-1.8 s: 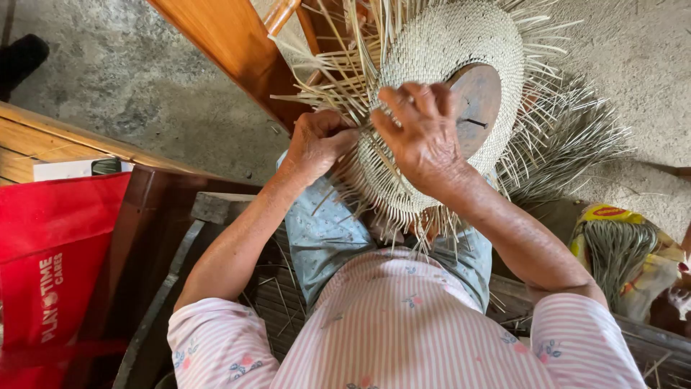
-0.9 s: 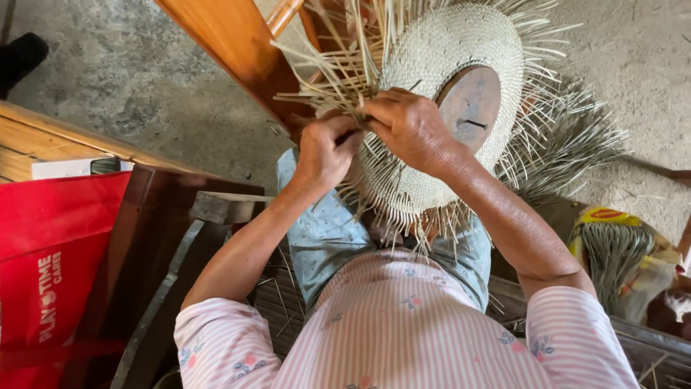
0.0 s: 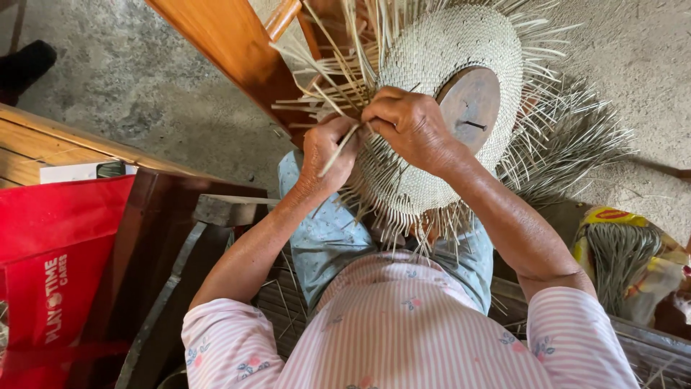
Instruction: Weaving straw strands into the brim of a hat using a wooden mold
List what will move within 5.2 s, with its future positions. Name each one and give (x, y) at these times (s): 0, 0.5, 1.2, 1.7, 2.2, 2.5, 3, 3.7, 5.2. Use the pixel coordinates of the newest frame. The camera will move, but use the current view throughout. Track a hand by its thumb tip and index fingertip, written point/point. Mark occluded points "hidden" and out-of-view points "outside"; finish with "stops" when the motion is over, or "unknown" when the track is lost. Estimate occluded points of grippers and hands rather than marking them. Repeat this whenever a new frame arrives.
left hand: (359, 130)/(366, 128) (372, 129)/(369, 137) (371, 134)/(365, 128) (370, 130)/(355, 135) (358, 132)/(367, 125) (354, 127)/(352, 131) (362, 132)/(360, 126) (363, 124)/(362, 122) (366, 129)/(344, 142)
right hand: (367, 123)/(365, 122) (385, 161)/(390, 168) (375, 130)/(366, 120) (368, 148)/(361, 138) (372, 136)/(376, 142) (382, 116)/(375, 116) (373, 129)/(362, 135) (374, 130)/(364, 132) (463, 118)/(462, 145)

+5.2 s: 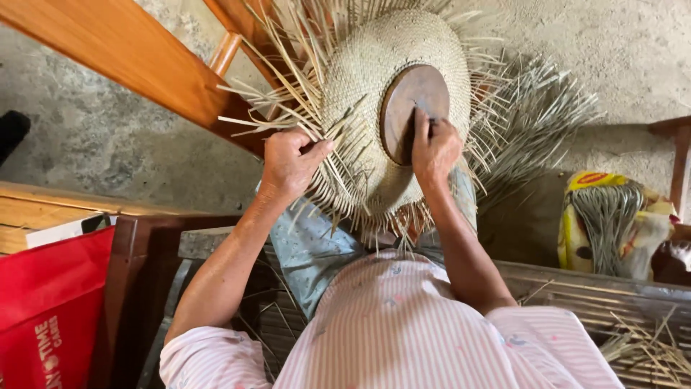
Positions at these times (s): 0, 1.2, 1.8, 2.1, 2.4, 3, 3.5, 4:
woven straw hat on wooden mold: (394, 113) (395, 113) (394, 116) (396, 129) (392, 127) (390, 126) (391, 124) (386, 129)
left hand: (327, 143)/(309, 159) (347, 179)/(344, 182) (339, 176)/(349, 165) (333, 173)/(340, 163) (287, 206)/(292, 197) (285, 209)/(287, 203) (267, 238)/(271, 233) (331, 243)/(314, 239)
right hand: (419, 115)/(424, 140) (420, 116)/(435, 127) (428, 101)/(429, 124) (434, 126)/(430, 151) (430, 119)/(428, 142) (425, 115)/(426, 138) (373, 178)/(368, 184) (358, 230)/(354, 225)

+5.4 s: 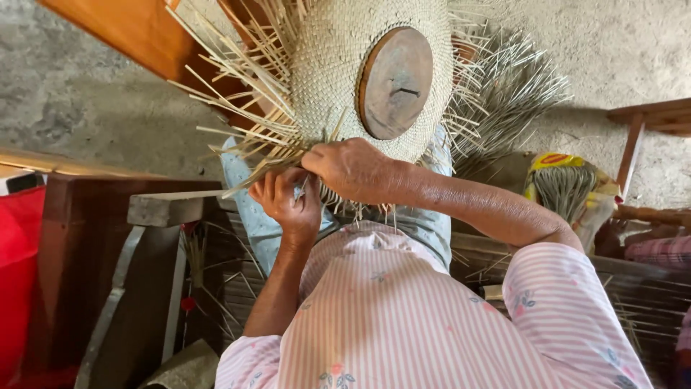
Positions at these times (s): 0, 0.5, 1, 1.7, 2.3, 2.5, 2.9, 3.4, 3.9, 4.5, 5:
left hand: (311, 166)/(303, 175) (290, 169)/(286, 165) (311, 169)/(300, 188) (313, 167)/(309, 158) (309, 166)/(291, 192) (311, 168)/(307, 174) (306, 164)/(307, 162) (306, 166)/(310, 165) (312, 163)/(310, 169) (311, 161)/(309, 156) (316, 151)/(308, 158)
right hand: (318, 161)/(305, 163) (292, 238)/(290, 234) (320, 145)/(308, 135) (307, 177)/(324, 177) (322, 128)/(324, 126) (317, 164)/(311, 166) (313, 168)/(312, 171) (305, 156)/(310, 153) (298, 150)/(302, 150) (296, 150)/(309, 154) (322, 170)/(335, 171)

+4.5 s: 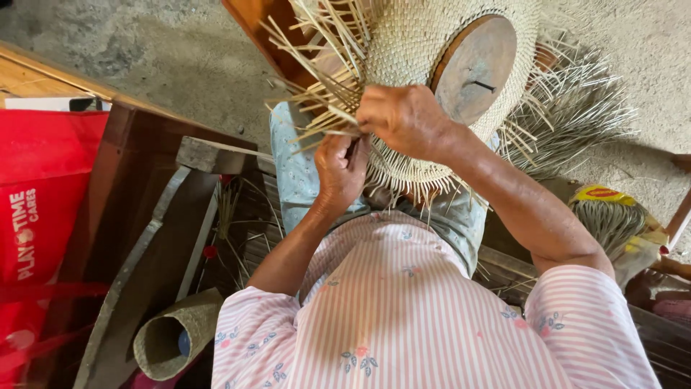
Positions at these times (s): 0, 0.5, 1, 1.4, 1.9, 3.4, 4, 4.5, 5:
left hand: (365, 138)/(364, 133) (372, 129)/(362, 135) (368, 135)/(360, 140) (364, 135)/(353, 143) (358, 142)/(357, 144) (360, 138)/(357, 138) (371, 131)/(371, 136) (365, 132)/(369, 137) (376, 124)/(367, 129)
right hand: (356, 123)/(367, 130) (378, 148)/(390, 152) (372, 134)/(360, 124) (372, 153)/(365, 148) (363, 149)/(363, 143) (353, 129)/(367, 135) (358, 123)/(361, 129) (364, 130)/(367, 131) (379, 141)/(375, 143)

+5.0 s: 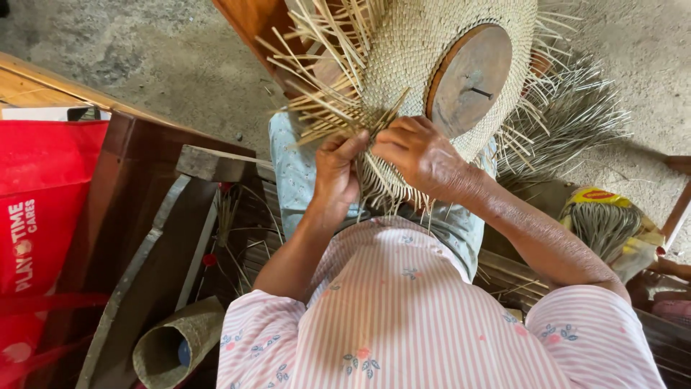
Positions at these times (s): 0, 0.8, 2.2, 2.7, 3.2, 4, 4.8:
left hand: (376, 131)/(367, 136) (355, 129)/(351, 145) (370, 138)/(363, 137) (361, 138)/(363, 139) (362, 136)/(358, 150) (373, 122)/(363, 130) (359, 130)/(348, 149)
right hand: (378, 148)/(375, 149) (339, 191)/(346, 189) (361, 138)/(362, 146) (359, 127)/(362, 128) (352, 119)/(358, 125) (379, 137)/(379, 141) (339, 173)/(339, 181)

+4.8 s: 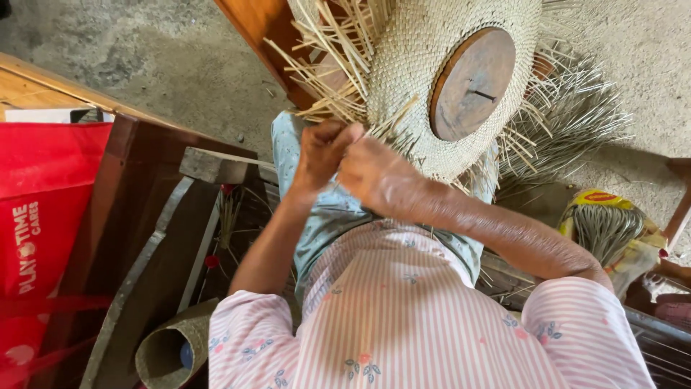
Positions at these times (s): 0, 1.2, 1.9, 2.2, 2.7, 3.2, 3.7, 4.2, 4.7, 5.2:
left hand: (363, 131)/(352, 151) (362, 135)/(356, 142) (363, 138)/(360, 139) (370, 136)/(368, 138) (366, 135)/(360, 145) (367, 133)/(364, 138) (371, 132)/(364, 142) (376, 126)/(369, 134) (369, 127)/(358, 126) (355, 121)/(352, 139)
right hand: (343, 175)/(343, 182) (374, 131)/(367, 137) (355, 119)/(355, 123) (366, 131)/(365, 136) (368, 113)/(367, 119) (350, 113)/(355, 110) (377, 134)/(383, 143) (388, 152)/(388, 153) (375, 129)/(361, 121) (347, 172)/(335, 177)

